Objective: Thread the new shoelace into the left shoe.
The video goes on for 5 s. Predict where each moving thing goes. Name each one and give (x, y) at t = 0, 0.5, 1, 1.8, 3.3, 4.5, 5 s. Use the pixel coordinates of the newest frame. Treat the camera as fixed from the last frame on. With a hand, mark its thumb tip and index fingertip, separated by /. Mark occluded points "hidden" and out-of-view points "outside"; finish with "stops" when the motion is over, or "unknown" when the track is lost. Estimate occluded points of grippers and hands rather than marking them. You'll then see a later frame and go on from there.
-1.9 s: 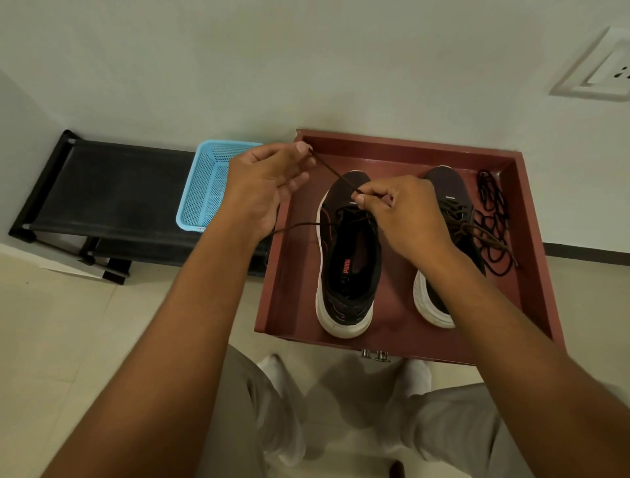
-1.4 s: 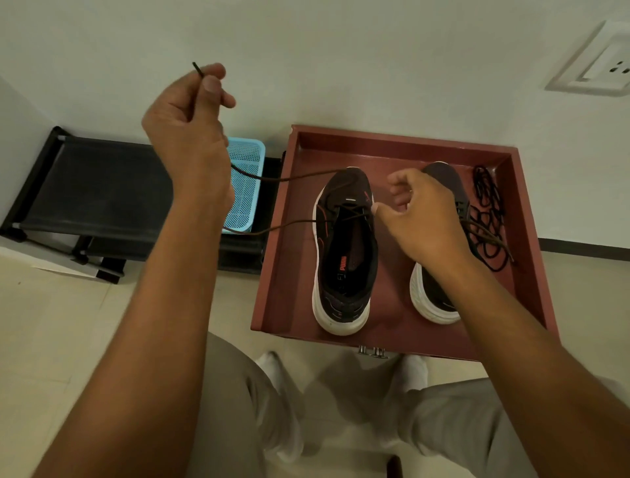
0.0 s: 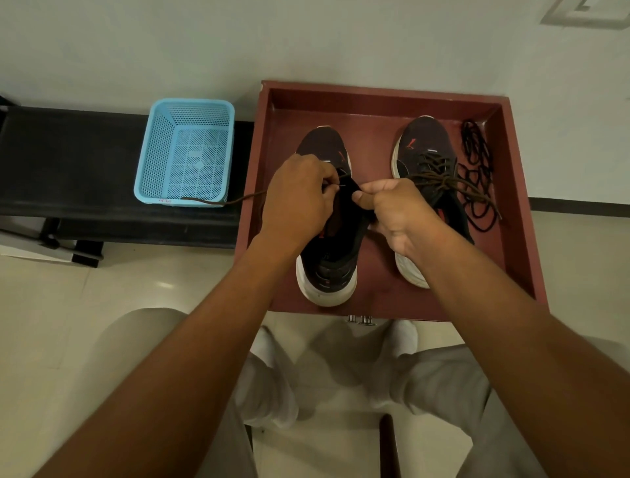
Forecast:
brown shoelace: (336, 183) (260, 193) (259, 193) (346, 182) (336, 177) (323, 172) (315, 168)
dark sneaker with white sole: (331, 221) (331, 221) (331, 221) (325, 217) (316, 212) (315, 207) (315, 207)
left hand: (334, 182)/(337, 179) (337, 177)/(340, 177) (334, 179)/(334, 184) (334, 191)/(335, 170) (325, 196)/(320, 159) (300, 181)/(300, 183) (289, 176)/(290, 178)
right hand: (353, 198)/(349, 194) (353, 198)/(347, 193) (350, 197)/(346, 191) (371, 183)/(363, 195) (375, 178)/(377, 183) (352, 182)/(347, 183) (348, 182)/(343, 174)

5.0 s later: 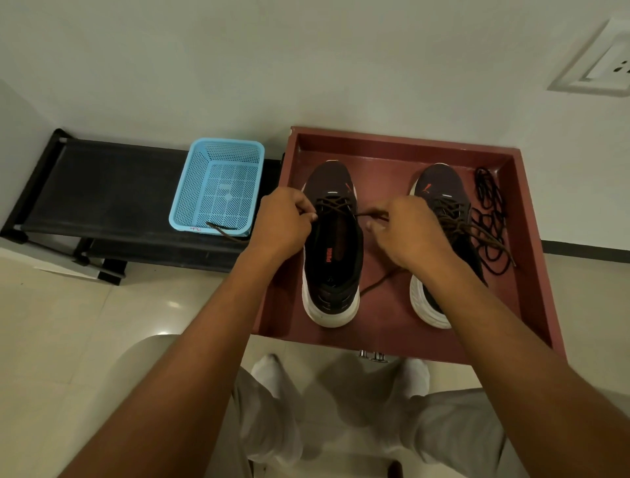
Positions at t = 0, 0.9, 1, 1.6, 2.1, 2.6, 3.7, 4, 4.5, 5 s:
brown shoelace: (337, 208) (348, 205) (346, 204) (362, 206) (350, 205) (376, 205) (336, 200) (338, 196) (342, 205) (340, 208)
left hand: (312, 214)/(313, 215) (319, 207)/(322, 209) (322, 201)/(324, 201) (345, 218)/(354, 222) (387, 245)/(389, 247) (365, 226)/(365, 238) (337, 197)/(324, 187) (326, 200)/(322, 190) (333, 230)/(330, 232) (317, 234)/(323, 236)
right hand: (367, 222)/(362, 214) (379, 202)/(371, 208) (379, 197)/(367, 204) (376, 188)/(369, 185) (400, 176)/(392, 182) (406, 176)/(399, 179) (345, 192)/(341, 179) (357, 192)/(353, 194) (356, 206)/(354, 205) (346, 217)/(342, 222)

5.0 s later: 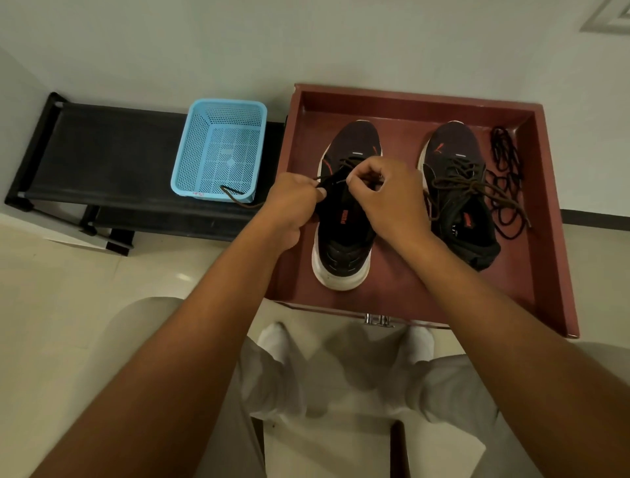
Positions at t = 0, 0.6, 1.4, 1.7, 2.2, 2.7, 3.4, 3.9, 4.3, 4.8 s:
brown shoelace: (346, 168) (349, 167) (346, 172) (346, 171) (349, 173) (343, 171) (345, 171) (346, 168) (345, 163) (322, 158)
left hand: (322, 196)/(329, 198) (326, 195)/(328, 193) (329, 177)/(334, 184) (288, 158)/(298, 164) (326, 180)/(338, 171) (268, 167)/(270, 156) (281, 168)/(282, 169) (317, 172)/(301, 197) (324, 145)/(326, 153) (231, 80)/(246, 78)
right hand: (353, 176)/(349, 182) (348, 181)/(350, 186) (359, 193)/(364, 160) (362, 194)/(384, 160) (370, 191)/(382, 173) (371, 194)/(384, 175) (372, 195)/(391, 175) (368, 194)/(381, 172) (372, 199)/(380, 173) (377, 199)/(388, 176)

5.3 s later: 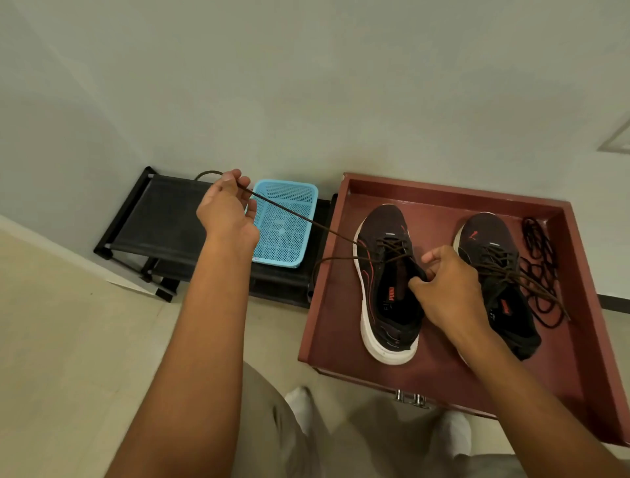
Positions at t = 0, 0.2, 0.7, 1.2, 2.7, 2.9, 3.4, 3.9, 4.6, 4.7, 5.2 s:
brown shoelace: (354, 243) (356, 245) (380, 253) (401, 250) (402, 254) (403, 254) (404, 257) (402, 255) (396, 255) stops
left hand: (234, 180)/(243, 174) (223, 184)/(229, 173) (332, 187)/(341, 179) (398, 256)/(402, 256) (401, 265)/(401, 255) (400, 270)/(401, 254) (388, 268)/(392, 234) (381, 267)/(387, 231) (380, 273)/(376, 236) (385, 273)/(378, 240) (366, 254)/(366, 259)
right hand: (413, 278)/(422, 260) (414, 278)/(419, 268) (409, 276)/(418, 275) (417, 273)/(414, 274) (414, 264)/(410, 266) (433, 260)/(425, 266) (424, 261)/(415, 245) (485, 260)/(479, 263) (473, 263)/(470, 263) (458, 260)/(460, 252) (432, 264)/(425, 269)

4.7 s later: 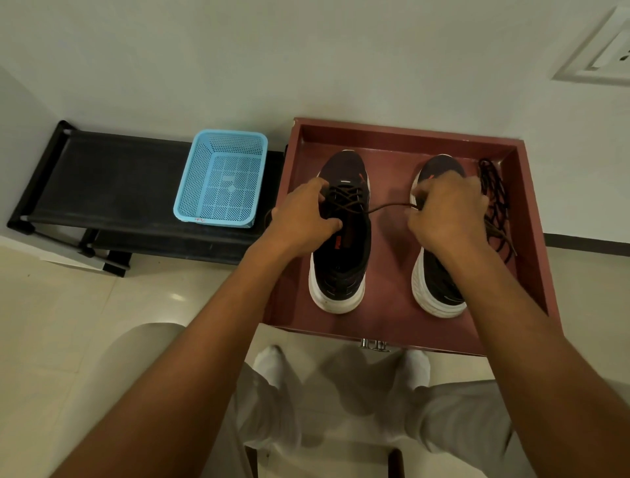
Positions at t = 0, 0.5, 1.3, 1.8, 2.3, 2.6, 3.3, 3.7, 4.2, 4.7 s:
brown shoelace: (352, 202) (347, 201) (348, 201) (350, 201) (357, 202) (363, 201) (366, 202) (349, 197) (346, 198) (342, 198)
left hand: (340, 223)/(331, 188) (320, 205)/(319, 210) (321, 201)/(312, 213) (320, 198)/(315, 201) (328, 197)/(327, 196) (327, 193)/(326, 192) (335, 223)/(323, 228) (332, 220)/(332, 220) (318, 222)/(320, 219) (320, 223)/(320, 219)
right hand: (414, 205)/(416, 196) (388, 211)/(381, 216) (387, 211)/(395, 224) (394, 203)/(377, 207) (385, 175)/(384, 171) (425, 109)/(411, 118) (428, 139)/(413, 130) (356, 203)/(353, 207) (343, 216)/(340, 211) (340, 217)/(336, 215)

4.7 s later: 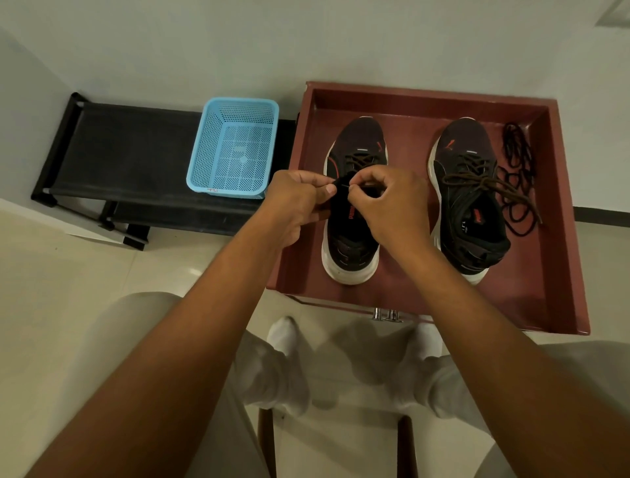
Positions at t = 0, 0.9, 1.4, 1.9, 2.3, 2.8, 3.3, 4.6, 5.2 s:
brown shoelace: (356, 164) (357, 163) (357, 163) (351, 165) (352, 178) (360, 173) (350, 174) (357, 167) (338, 140)
left hand: (333, 191)/(333, 187) (336, 191)/(334, 188) (329, 193)/(336, 189) (340, 191)/(341, 188) (297, 168)/(304, 171) (336, 185)/(342, 173) (281, 158)/(281, 156) (337, 134)/(345, 136) outside
right hand: (353, 183)/(349, 182) (349, 181)/(342, 181) (348, 181)/(344, 182) (349, 185)/(348, 168) (363, 203)/(401, 152) (376, 208)/(398, 171) (380, 206)/(396, 183) (378, 207)/(387, 194) (382, 209)/(387, 199)

